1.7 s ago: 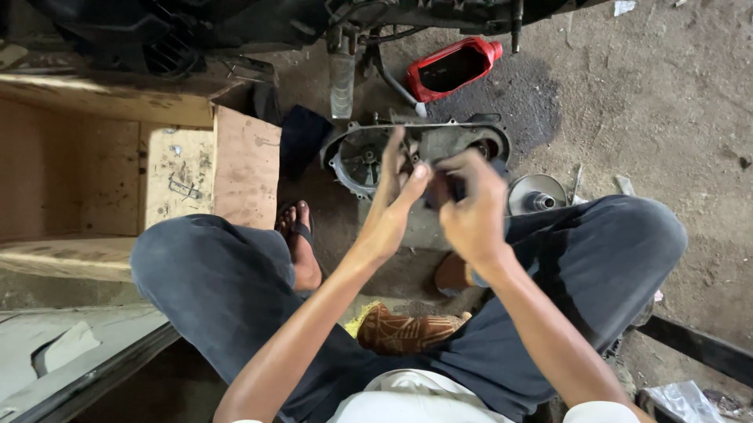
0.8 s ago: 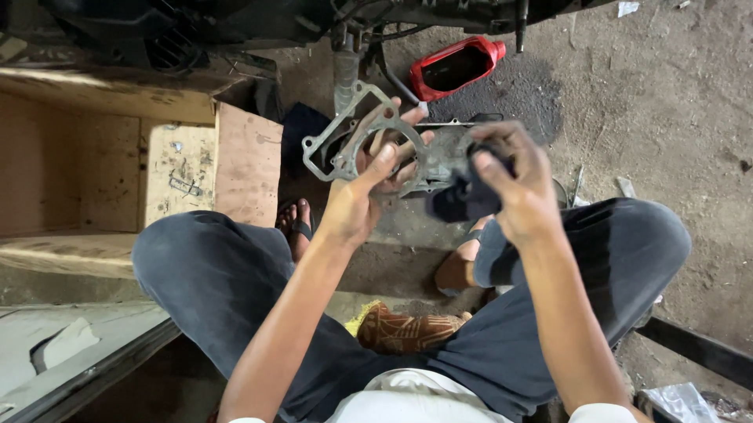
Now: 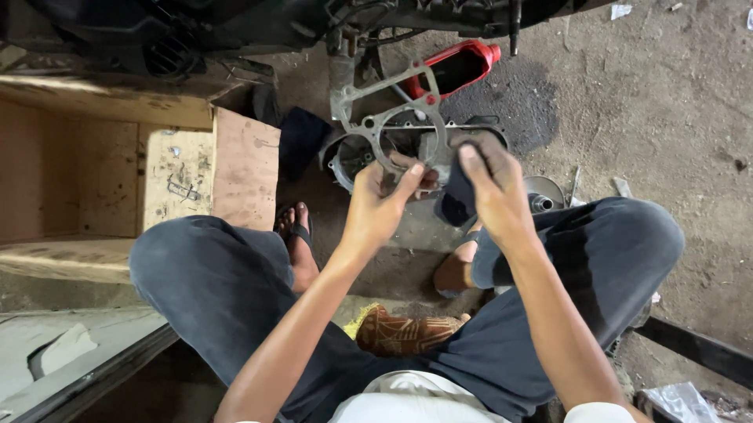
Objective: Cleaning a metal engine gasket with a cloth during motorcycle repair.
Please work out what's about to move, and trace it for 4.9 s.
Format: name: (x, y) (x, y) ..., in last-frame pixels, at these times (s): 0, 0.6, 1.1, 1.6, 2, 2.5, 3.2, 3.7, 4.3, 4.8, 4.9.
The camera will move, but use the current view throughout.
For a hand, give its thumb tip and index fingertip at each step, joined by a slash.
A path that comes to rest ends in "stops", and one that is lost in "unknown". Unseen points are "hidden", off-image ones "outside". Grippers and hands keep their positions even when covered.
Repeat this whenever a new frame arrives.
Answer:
dark blue cloth: (460, 188) (453, 191) (448, 180) (446, 182) (448, 189) (446, 193) (446, 196) (451, 190) (468, 186) (453, 190) (447, 203)
left hand: (420, 170)/(424, 170) (417, 171)/(429, 172) (428, 175)/(444, 178) (430, 178)/(444, 184) (438, 179)/(454, 174) (431, 183)/(443, 185) (427, 175)/(438, 174) (447, 164)/(461, 186) (420, 160)/(432, 131) (431, 173)/(443, 150) (431, 177)/(444, 154)
right hand: (464, 154)/(451, 151) (447, 153)/(459, 140) (456, 144)/(447, 156) (450, 153)/(443, 164) (459, 153)/(440, 159) (451, 151)/(436, 154) (438, 161)/(440, 136) (460, 132)/(442, 152) (469, 151)/(479, 147) (447, 160)/(465, 166) (436, 165)/(458, 172)

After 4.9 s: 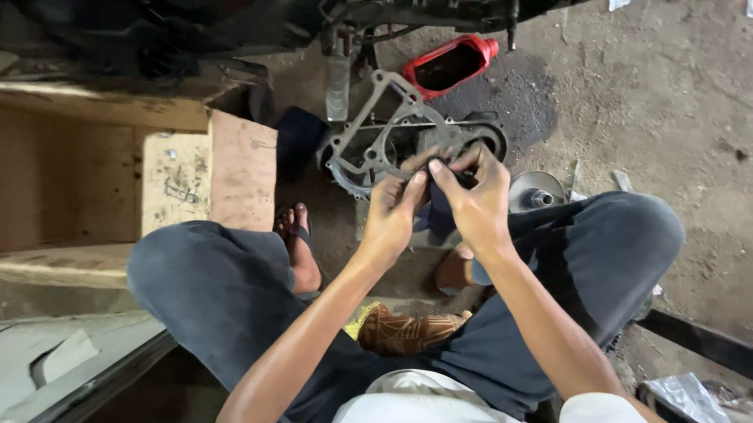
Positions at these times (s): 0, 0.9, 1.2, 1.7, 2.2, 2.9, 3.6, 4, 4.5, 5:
grey metal engine gasket: (392, 128) (387, 120) (384, 119) (391, 118) (381, 132) (387, 120) (382, 124) (386, 125) (371, 107) (384, 115)
dark blue cloth: (440, 202) (433, 190) (433, 189) (445, 183) (435, 188) (437, 187) (438, 187) (435, 190) (496, 152) (477, 176)
left hand: (424, 176)/(436, 153) (419, 168)/(434, 143) (420, 164)/(439, 139) (421, 171)/(439, 183) (416, 173)/(431, 151) (421, 157)/(431, 197) (419, 171)/(433, 198) (425, 171)/(437, 138) (404, 161)/(427, 128) (421, 171)/(436, 150)
right hand: (429, 164)/(450, 171) (437, 149)/(453, 164) (430, 159)/(448, 177) (445, 142)/(461, 158) (432, 151)/(446, 166) (435, 158)/(449, 175) (435, 145)/(447, 158) (429, 162)/(445, 178) (536, 107)/(527, 111) (506, 122)/(501, 122)

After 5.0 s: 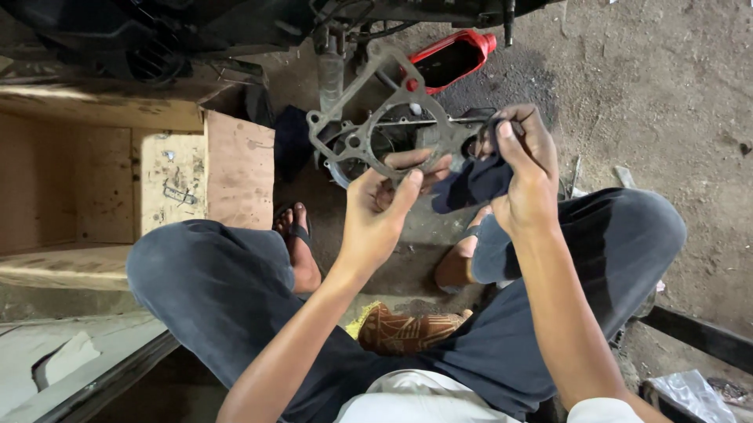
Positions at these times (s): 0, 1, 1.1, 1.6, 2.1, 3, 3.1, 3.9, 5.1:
dark blue cloth: (476, 176) (441, 190) (438, 192) (444, 180) (442, 174) (444, 173) (443, 185) (442, 185) (445, 171)
left hand: (420, 172)/(435, 150) (420, 169)/(429, 141) (412, 158)/(427, 124) (416, 167)/(434, 130) (410, 166)/(430, 130) (424, 168)/(443, 138) (418, 171)/(440, 141) (421, 171)/(441, 139) (424, 164)/(445, 134)
right hand: (505, 122)/(501, 121) (435, 162)/(449, 158) (434, 162)/(444, 159) (434, 154)/(445, 154) (440, 149)/(454, 155) (445, 144)/(459, 158) (431, 167)/(444, 176) (444, 144)/(454, 155) (450, 141)/(460, 154)

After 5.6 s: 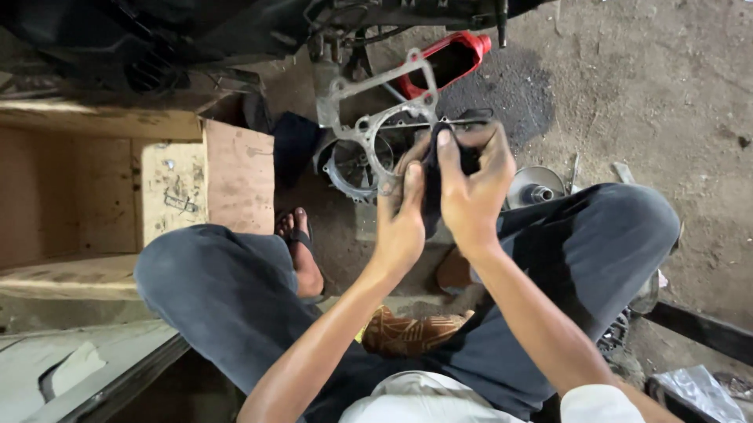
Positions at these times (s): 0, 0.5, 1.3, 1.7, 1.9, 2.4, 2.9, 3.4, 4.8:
grey metal engine gasket: (384, 116) (386, 118) (357, 107) (367, 130) (376, 121) (367, 121) (365, 129) (362, 117) (373, 144)
dark blue cloth: (440, 172) (439, 169) (459, 185) (431, 180) (436, 172) (432, 185) (432, 180) (450, 169) (444, 164)
left hand: (418, 167)/(436, 140) (415, 169)/(434, 140) (397, 157)/(416, 116) (414, 174)/(426, 132) (406, 169)/(416, 128) (419, 180)/(429, 142) (406, 174)/(426, 137) (408, 167)/(425, 128) (424, 180)/(428, 166)
right hand: (447, 137)/(457, 147) (442, 137)/(452, 147) (447, 158)/(451, 129) (435, 153)/(436, 159) (445, 147)/(438, 158) (416, 167)/(429, 164) (418, 163)/(430, 169) (474, 101)/(476, 110) (450, 134)/(445, 150)

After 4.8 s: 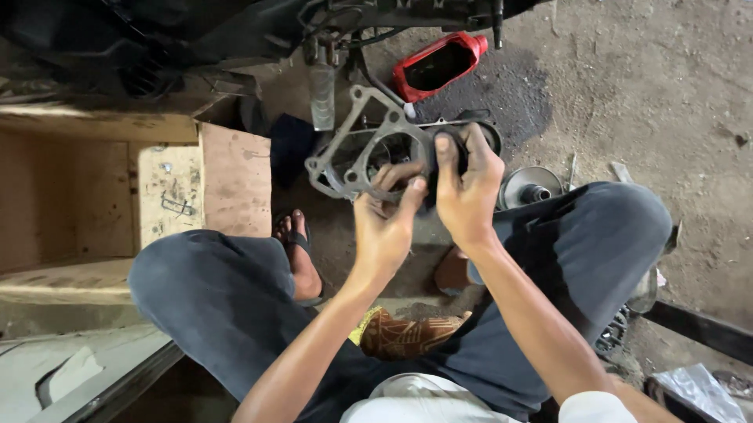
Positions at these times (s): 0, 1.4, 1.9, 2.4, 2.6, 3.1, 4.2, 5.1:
dark blue cloth: (441, 167) (443, 175) (453, 175) (456, 172) (453, 173) (453, 174) (455, 161) (454, 163)
left hand: (421, 183)/(426, 169) (420, 177)/(422, 152) (427, 181)/(434, 158) (439, 190)/(445, 172) (434, 187)/(440, 163) (419, 180)/(420, 145) (433, 194)/(443, 175) (439, 194)/(445, 173)
right hand: (447, 137)/(442, 153) (431, 156)/(435, 146) (433, 157)/(447, 159) (445, 146)/(459, 155) (444, 144)/(456, 158) (483, 127)/(470, 129) (434, 147)/(439, 157) (459, 123)/(453, 155)

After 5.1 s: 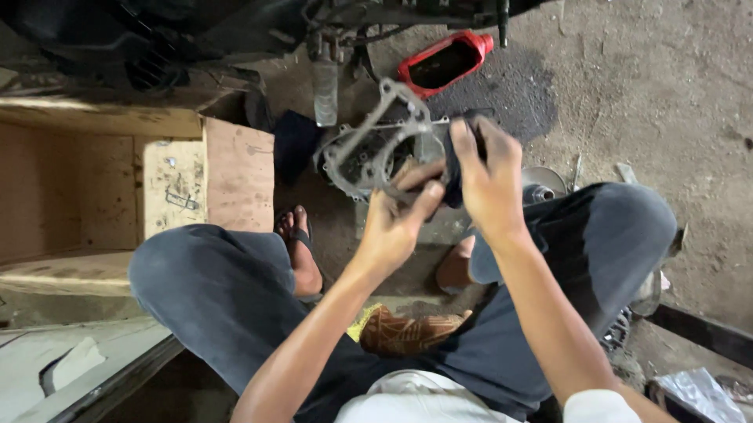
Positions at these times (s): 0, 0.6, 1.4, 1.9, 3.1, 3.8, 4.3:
grey metal engine gasket: (388, 142) (372, 130) (413, 119) (395, 130) (400, 121) (404, 123) (409, 121)
dark blue cloth: (456, 162) (483, 163) (437, 210) (433, 194) (446, 175) (442, 184) (446, 175)
left hand: (441, 193)/(447, 172) (414, 182)/(420, 158) (422, 189)/(424, 165) (420, 177)/(431, 158) (413, 177)/(427, 148) (412, 179)/(435, 166) (430, 178)/(446, 152)
right hand: (462, 122)/(456, 154) (497, 140)/(501, 136) (430, 164)/(438, 159) (429, 177)/(429, 137) (434, 157)/(436, 154) (439, 151)/(440, 157) (447, 143)/(450, 142)

